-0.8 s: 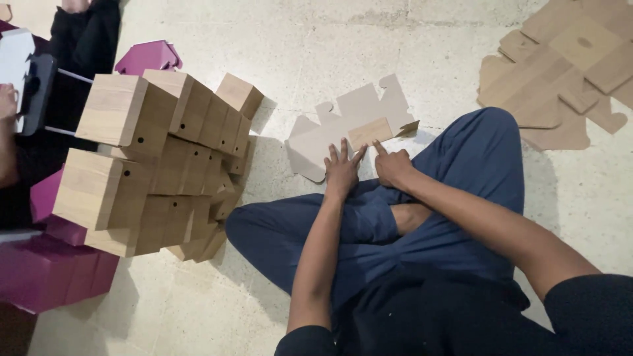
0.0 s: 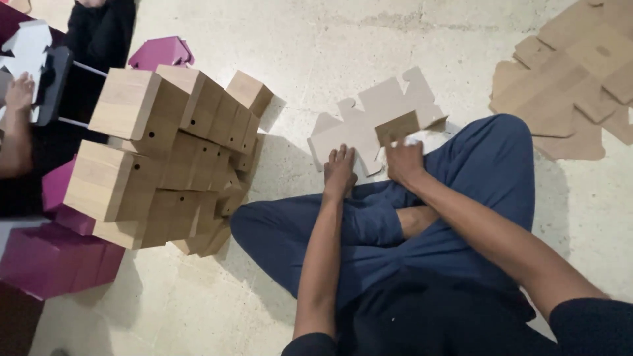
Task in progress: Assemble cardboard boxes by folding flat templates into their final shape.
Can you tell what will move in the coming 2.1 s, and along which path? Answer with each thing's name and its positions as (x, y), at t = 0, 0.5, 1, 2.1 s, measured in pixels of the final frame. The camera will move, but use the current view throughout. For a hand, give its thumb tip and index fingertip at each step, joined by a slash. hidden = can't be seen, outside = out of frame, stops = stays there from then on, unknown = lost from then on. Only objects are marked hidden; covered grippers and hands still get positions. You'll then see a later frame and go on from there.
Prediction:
flat cardboard box template: (376, 121) (377, 111) (379, 110) (373, 108)
left hand: (346, 173)/(352, 147) (358, 175)/(354, 142) (359, 173)/(366, 144) (357, 168)/(361, 149)
right hand: (392, 165)/(387, 139) (375, 144)/(379, 134) (375, 140)/(377, 108) (386, 133)/(385, 125)

